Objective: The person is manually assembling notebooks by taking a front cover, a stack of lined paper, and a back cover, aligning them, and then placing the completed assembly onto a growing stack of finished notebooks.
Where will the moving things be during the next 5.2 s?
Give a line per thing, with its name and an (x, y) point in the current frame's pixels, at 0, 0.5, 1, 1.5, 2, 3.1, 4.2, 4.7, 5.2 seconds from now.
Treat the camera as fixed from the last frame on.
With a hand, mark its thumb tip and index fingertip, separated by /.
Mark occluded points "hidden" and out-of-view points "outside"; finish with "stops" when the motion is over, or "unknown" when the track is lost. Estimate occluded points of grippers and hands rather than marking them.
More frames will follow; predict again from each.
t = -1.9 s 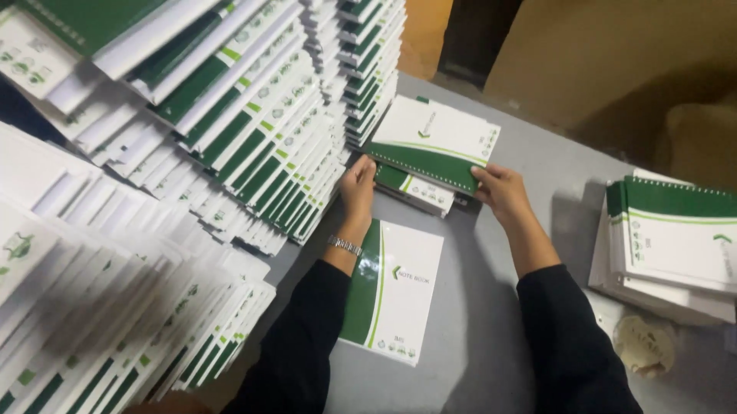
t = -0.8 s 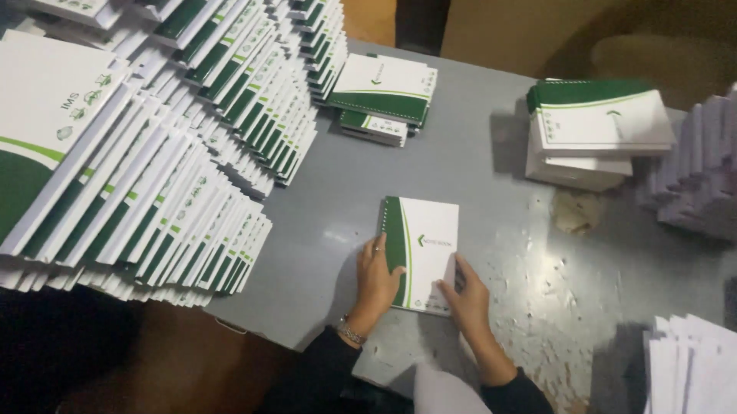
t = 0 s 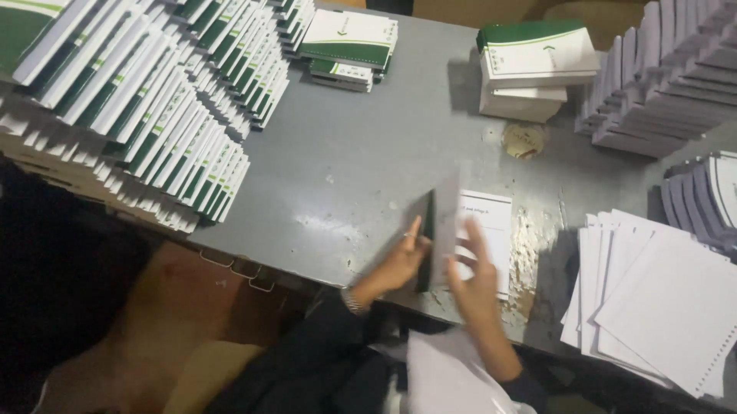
green and white front cover: (443, 230) (350, 231) stops
stack of punched lined pages with title page: (484, 239) (471, 244) (469, 246) (457, 260) (447, 265) (436, 277) (451, 264) (452, 272) (440, 301)
left hand: (430, 240)/(422, 218) (326, 232)/(311, 214) (436, 272)/(424, 248) (429, 267)/(432, 262) (418, 276)/(412, 266) (410, 271)/(418, 267) (420, 276)/(418, 265) (418, 280)/(412, 263) (418, 280)/(411, 259)
right hand: (446, 260)/(470, 217) (486, 280)/(510, 259) (494, 284)/(515, 269) (478, 303)/(498, 282) (499, 306)/(512, 289) (426, 333)/(413, 302) (453, 300)/(466, 295) (472, 303)/(476, 296) (467, 312)/(468, 299)

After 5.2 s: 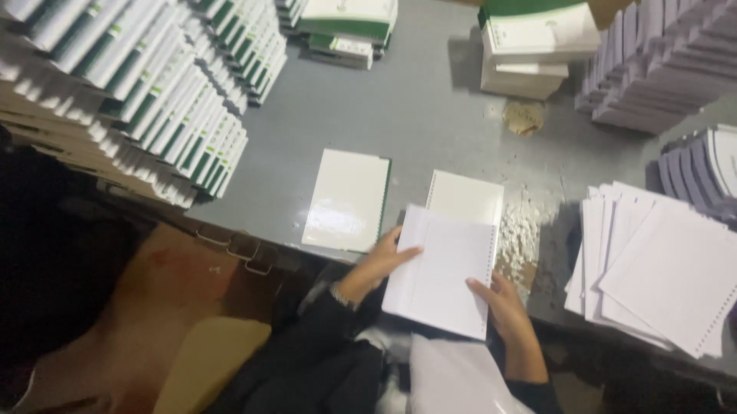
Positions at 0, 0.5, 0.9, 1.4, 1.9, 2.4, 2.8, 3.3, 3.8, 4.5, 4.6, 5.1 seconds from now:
stack of punched lined pages with title page: (442, 271) (447, 262) (440, 244) stops
left hand: (422, 249)/(414, 230) (411, 210)/(401, 179) (462, 231)/(463, 229) (468, 234)/(464, 247) (467, 242)/(463, 245) (465, 238)/(465, 237) (466, 240)/(467, 239) (462, 237)/(464, 225) (469, 239)/(468, 237) (468, 239)/(468, 236) (467, 238)/(467, 236) (455, 235)/(469, 231)
right hand: (469, 282)/(469, 270) (474, 268)/(484, 260) (463, 248)/(478, 238) (481, 242)/(477, 226) (464, 252)/(481, 229) stops

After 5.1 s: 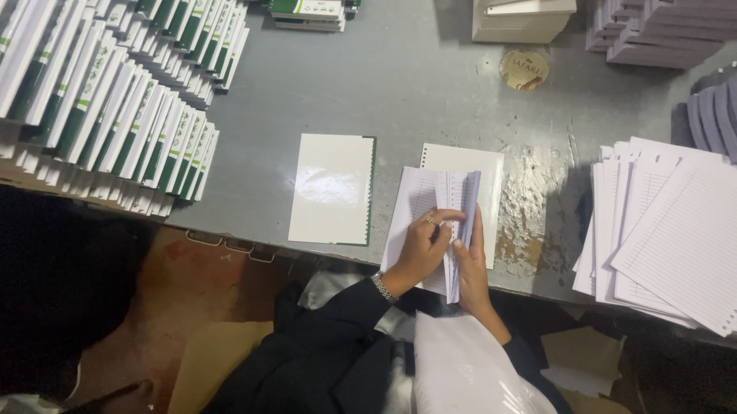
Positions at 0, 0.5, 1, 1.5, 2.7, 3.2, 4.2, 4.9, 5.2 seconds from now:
stack of punched lined pages with title page: (432, 232) (432, 233) (436, 233) (440, 274) (403, 235) (439, 239) (523, 235) (604, 248) (560, 237)
back cover with white inner side: (464, 189) (464, 189) (464, 189) (464, 189) (464, 189) (464, 189) (448, 211) (448, 240) (438, 229)
loose punched lined sheet: hidden hidden hidden (455, 232) (437, 260) outside (696, 272) stops
left hand: (449, 223)/(464, 217) (463, 225)/(462, 219) (442, 220)/(445, 215) (419, 229)/(417, 208) (435, 266)/(441, 240) (400, 279)/(391, 300) (403, 213)/(441, 196) (438, 287)/(448, 231) (442, 266)/(434, 233)
right hand: (455, 238)/(480, 206) (454, 238)/(479, 206) (458, 251)/(471, 226) (477, 254)/(480, 242) (476, 279)/(487, 269) (725, 287)/(715, 264) (551, 276)/(567, 266) (623, 298)/(660, 269) (597, 285)/(619, 248)

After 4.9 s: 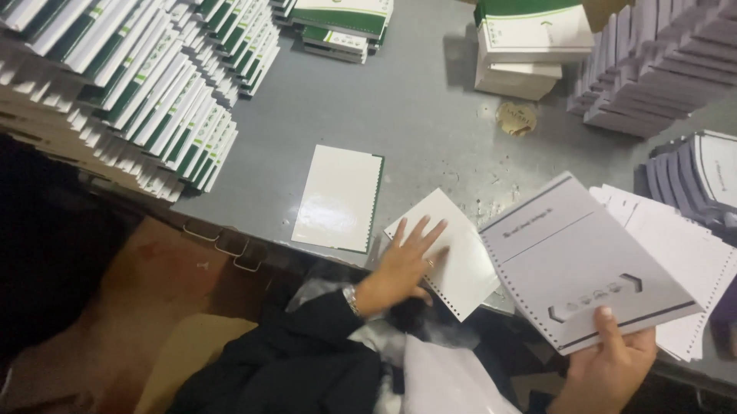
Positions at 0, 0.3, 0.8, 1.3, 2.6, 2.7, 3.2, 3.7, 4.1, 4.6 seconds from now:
stack of punched lined pages with title page: (587, 262) (550, 252) (473, 240) (453, 237) (458, 242) (458, 237) (441, 238) stops
left hand: (431, 299)/(446, 246) (436, 280)/(432, 247) (416, 217)/(419, 211) (403, 235)/(401, 221) (389, 235)/(394, 226) (390, 233)/(391, 222) (389, 237)/(386, 228) (390, 235)/(383, 228) (389, 233)/(382, 227) (393, 233)/(380, 217)
right hand: (604, 306)/(634, 284) (581, 294)/(600, 264) (510, 257)/(522, 234) (485, 262)/(497, 244) (497, 265)/(502, 257) (497, 264)/(505, 254) (486, 275)/(496, 263) (486, 274)/(494, 264) (489, 259)/(493, 264) (483, 263)/(492, 269)

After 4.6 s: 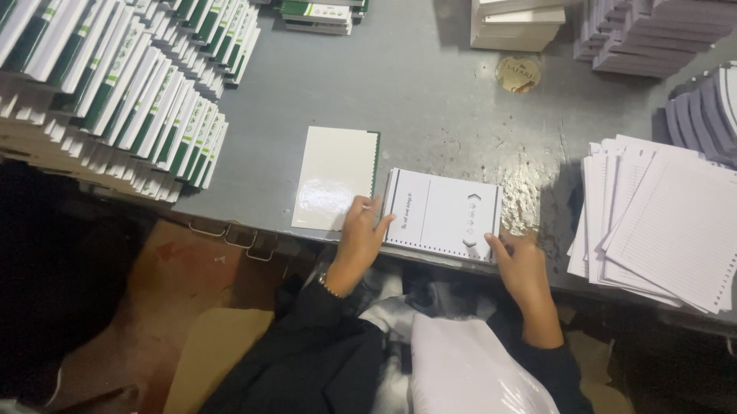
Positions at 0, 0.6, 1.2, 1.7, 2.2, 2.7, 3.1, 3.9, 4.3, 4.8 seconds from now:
green and white front cover: (336, 179) (325, 194) (335, 182) (418, 184) (457, 212) (441, 211) (439, 212) (432, 236) (428, 254) (429, 245)
left hand: (392, 214)/(378, 198) (346, 264)/(335, 203) (294, 237)/(306, 232) (403, 247)/(385, 224) (392, 222)/(388, 204) (386, 227)/(381, 206) (385, 229)/(380, 209) (369, 260)/(352, 234) (359, 258)/(367, 261) (368, 254)/(359, 265)
right hand: (487, 235)/(498, 240) (457, 255)/(450, 231) (372, 308)/(367, 277) (424, 268)/(438, 250) (514, 222)/(529, 210) (486, 225)/(503, 209) (484, 227)/(501, 210) (490, 271)/(530, 255) (491, 293)/(512, 279) (482, 284)/(492, 265)

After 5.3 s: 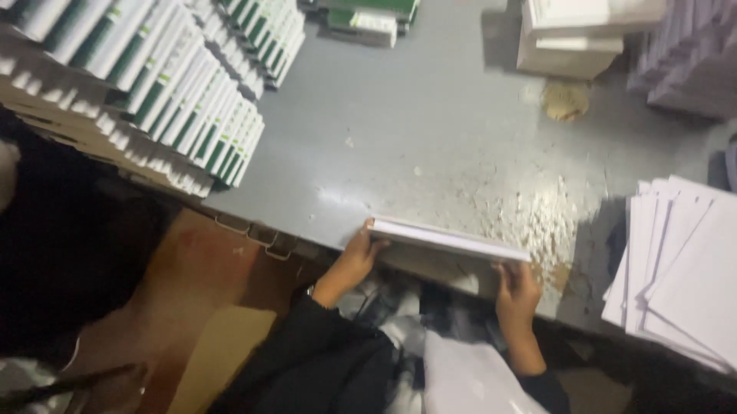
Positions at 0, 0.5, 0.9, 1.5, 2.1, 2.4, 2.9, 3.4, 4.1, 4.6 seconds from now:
green and white front cover: (449, 245) (452, 243) (441, 231) (382, 250) (400, 162) (400, 159) (416, 154) (445, 210) (447, 218) (446, 220)
stack of punched lined pages with title page: (449, 238) (455, 233) (449, 198) hidden hidden hidden (440, 131) (452, 193) (451, 204) (451, 210)
back cover with white inner side: (450, 233) (456, 228) hidden hidden hidden hidden hidden (453, 190) (453, 201) (452, 206)
left hand: (390, 241)/(382, 216) (393, 235)/(386, 225) (381, 225)/(381, 213) (345, 219)/(348, 208) (367, 158)/(368, 156) (370, 147)/(354, 155) (385, 177)/(386, 177) (399, 210)/(389, 179) (397, 210)/(392, 187) (393, 209)/(396, 205)
right hand: (499, 268)/(507, 260) (498, 268)/(507, 255) (484, 278)/(497, 241) (418, 254)/(409, 231) (429, 182)/(434, 162) (431, 172)/(437, 152) (441, 203)/(453, 188) (497, 239)/(501, 227) (491, 241)/(502, 214) (488, 238)/(490, 213)

